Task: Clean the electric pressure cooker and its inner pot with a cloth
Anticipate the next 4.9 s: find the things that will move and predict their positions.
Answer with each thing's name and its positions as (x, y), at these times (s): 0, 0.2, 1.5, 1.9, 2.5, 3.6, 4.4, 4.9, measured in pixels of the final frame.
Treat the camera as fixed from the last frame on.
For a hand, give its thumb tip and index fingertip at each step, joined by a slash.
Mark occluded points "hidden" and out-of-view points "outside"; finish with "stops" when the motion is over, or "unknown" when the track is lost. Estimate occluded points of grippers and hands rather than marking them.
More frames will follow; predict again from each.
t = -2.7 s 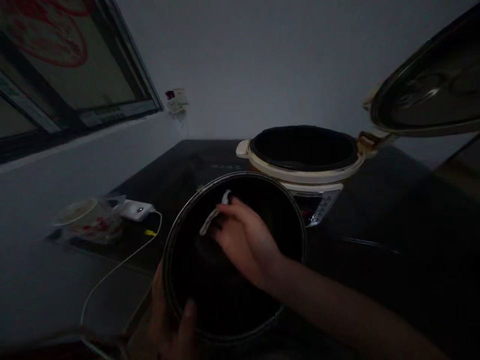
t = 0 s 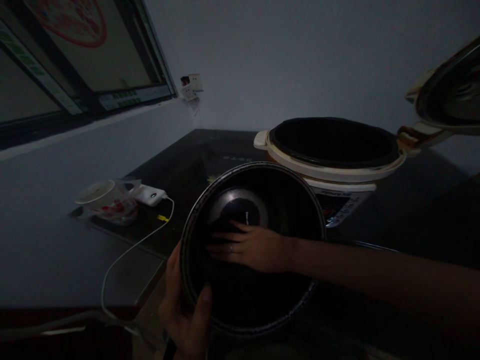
dark cleaning cloth: (229, 236) (231, 208) (258, 249) (222, 246) (232, 207) (225, 227) (232, 207) (245, 246)
right hand: (232, 259)/(211, 255) (230, 230)/(208, 222) (269, 257)/(258, 261) (219, 262)/(209, 257) (230, 203)/(217, 194) (225, 243)/(217, 230) (230, 220)/(225, 197) (251, 261)/(239, 240)

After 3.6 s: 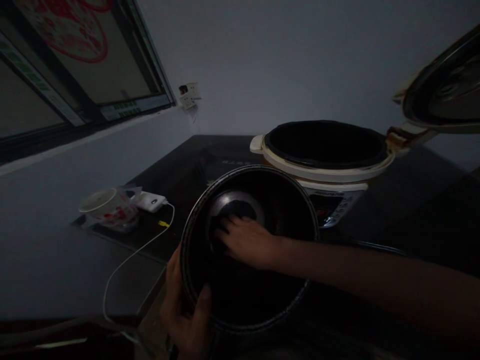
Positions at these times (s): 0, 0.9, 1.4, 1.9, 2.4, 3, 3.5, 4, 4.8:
dark cleaning cloth: (225, 230) (232, 211) (245, 248) (215, 226) (251, 204) (210, 251) (208, 252) (272, 241) (275, 211)
right hand: (225, 247)/(217, 234) (230, 223)/(224, 201) (251, 263)/(239, 243) (210, 231)/(199, 226) (251, 218)/(243, 203) (202, 274)/(196, 255) (199, 257)/(191, 241) (275, 257)/(277, 258) (276, 229)/(268, 222)

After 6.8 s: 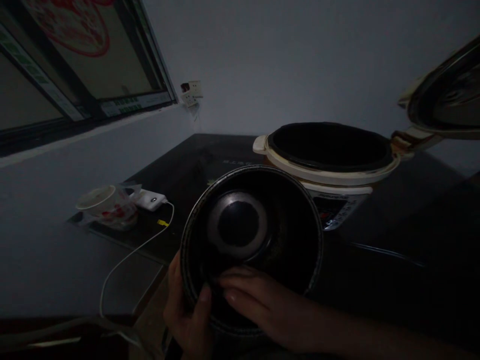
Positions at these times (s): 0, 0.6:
dark cleaning cloth: (217, 282) (315, 280)
right hand: (222, 295)/(202, 299) (330, 307)/(301, 299)

